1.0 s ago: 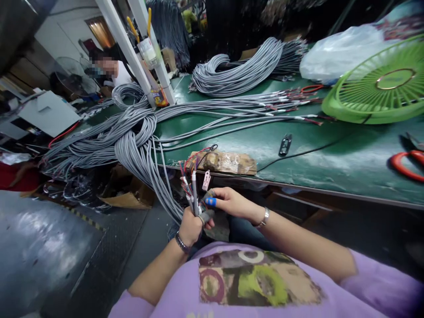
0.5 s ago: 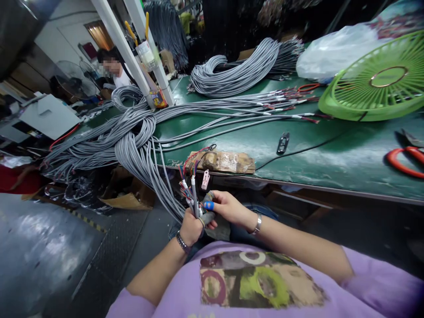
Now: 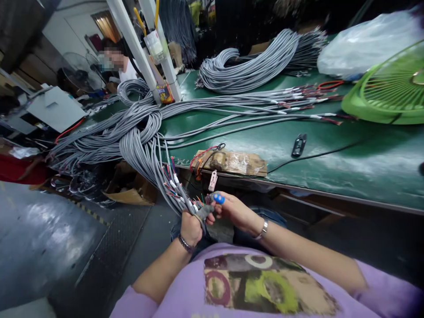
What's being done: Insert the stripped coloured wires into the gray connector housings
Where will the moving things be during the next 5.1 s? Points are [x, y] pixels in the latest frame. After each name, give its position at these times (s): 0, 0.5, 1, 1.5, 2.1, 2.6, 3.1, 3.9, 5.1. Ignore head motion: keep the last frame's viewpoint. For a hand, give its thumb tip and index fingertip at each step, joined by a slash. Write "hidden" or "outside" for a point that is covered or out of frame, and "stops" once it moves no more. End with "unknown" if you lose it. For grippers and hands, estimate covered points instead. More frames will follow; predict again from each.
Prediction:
bundle of gray cables with coloured wire ends: [185, 201] [183, 198] [185, 195] [189, 194] [190, 194] [188, 196] [184, 194] [189, 189] [186, 191]
left hand: [210, 205]/[212, 213] [206, 200]/[207, 208] [208, 201]/[210, 210] [213, 205]/[212, 214] [213, 202]/[212, 213] [212, 203]/[212, 212] [211, 200]/[210, 208] [214, 197]/[213, 205] [211, 197]/[211, 204]
right hand: [213, 195]/[214, 203] [212, 201]/[216, 203] [208, 195]/[210, 200] [210, 198]/[213, 200] [211, 199]/[216, 201] [211, 198]/[216, 202] [219, 176]/[214, 186] [216, 169]/[207, 177] [215, 170]/[208, 178]

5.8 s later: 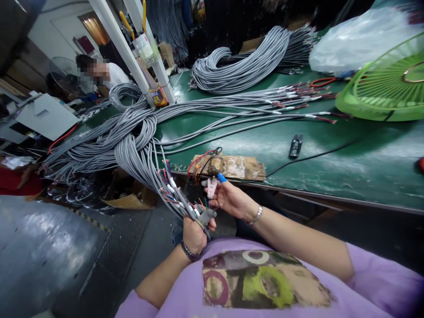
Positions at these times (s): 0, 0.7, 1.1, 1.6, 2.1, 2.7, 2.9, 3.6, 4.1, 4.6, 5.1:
bundle of gray cables with coloured wire ends: [183, 202] [185, 202] [179, 205] [182, 202] [182, 204] [191, 203] [192, 204] [183, 205] [183, 205] [177, 208] [185, 202]
right hand: [215, 175]/[208, 184] [213, 177]/[208, 185] [214, 179]/[207, 185] [214, 178]/[208, 184] [220, 178]/[210, 185] [210, 210]/[214, 213] [211, 210]/[213, 212] [210, 206]/[214, 211] [210, 205]/[214, 210] [219, 191]/[217, 201] [217, 178]/[210, 190]

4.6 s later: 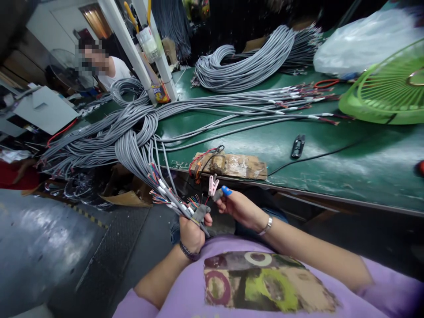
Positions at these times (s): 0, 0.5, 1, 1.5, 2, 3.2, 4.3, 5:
bundle of gray cables with coloured wire ends: [178, 204] [186, 198] [185, 199] [180, 203] [183, 199] [180, 204] [179, 203] [186, 203]
left hand: [204, 205]/[207, 210] [214, 202]/[216, 208] [213, 204]/[216, 214] [208, 203]/[211, 209] [210, 200]/[213, 207] [212, 212]/[213, 209] [211, 208]/[210, 204] [210, 208]/[211, 210]
right hand: [221, 188]/[219, 199] [219, 175]/[211, 187] [219, 174]/[210, 183] [216, 178]/[210, 183] [218, 178]/[208, 185] [213, 201]/[216, 207] [222, 174]/[212, 186] [219, 201]/[216, 202]

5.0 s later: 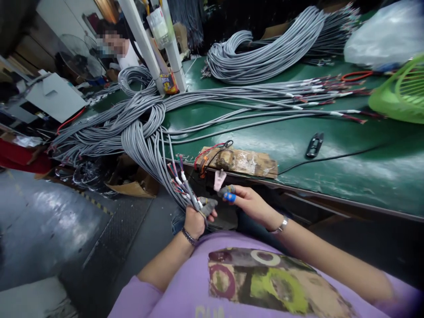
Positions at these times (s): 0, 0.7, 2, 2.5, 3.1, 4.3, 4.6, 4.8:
bundle of gray cables with coloured wire ends: [189, 196] [211, 213] [189, 195] [200, 197] [198, 197] [191, 196] [197, 196] [199, 196]
left hand: [213, 203]/[214, 205] [228, 228]/[229, 227] [212, 202]/[210, 207] [221, 209]/[218, 217] [220, 208]/[218, 215] [212, 203]/[212, 211] [218, 207]/[216, 217] [220, 209]/[217, 220]
right hand: [224, 196]/[220, 197] [219, 211]/[219, 211] [218, 205]/[219, 202] [216, 205]/[220, 206] [215, 205]/[218, 206] [220, 201]/[223, 203] [216, 206]/[215, 204] [213, 206]/[217, 207]

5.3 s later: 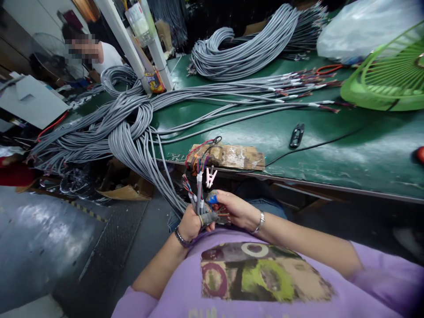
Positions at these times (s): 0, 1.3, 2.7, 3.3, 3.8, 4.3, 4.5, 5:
bundle of gray cables with coloured wire ends: [197, 197] [195, 189] [194, 183] [194, 185] [189, 189] [191, 187] [190, 187] [186, 189]
left hand: [220, 216]/[214, 225] [216, 203]/[210, 211] [208, 198]/[206, 199] [212, 200]/[208, 204] [212, 197]/[208, 207] stops
right hand: [210, 197]/[215, 198] [212, 194]/[211, 193] [215, 165]/[205, 180] [217, 165]/[207, 179] [215, 169]/[207, 179] [212, 167]/[204, 175] [218, 165]/[206, 176] [214, 169]/[205, 179]

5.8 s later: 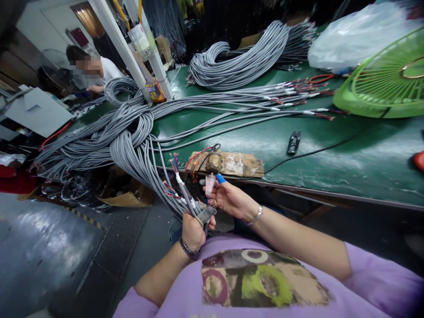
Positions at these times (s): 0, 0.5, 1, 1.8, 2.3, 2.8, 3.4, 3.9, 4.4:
bundle of gray cables with coloured wire ends: [187, 199] [184, 197] [185, 198] [182, 198] [186, 198] [184, 201] [182, 201] [184, 201] [203, 203]
left hand: [211, 206]/[209, 214] [208, 201]/[209, 210] [209, 203]/[210, 214] [206, 201]/[207, 208] [209, 201]/[210, 209] [207, 206]/[209, 215] [206, 203]/[207, 209] [207, 204]/[208, 214] [221, 215]/[220, 225]
right hand: [214, 176]/[206, 183] [213, 179]/[207, 186] [216, 175]/[206, 185] [213, 180]/[211, 187] [213, 181]/[208, 183] [213, 179]/[206, 183] [212, 179]/[206, 184] [215, 178]/[207, 191] [211, 210]/[217, 210]

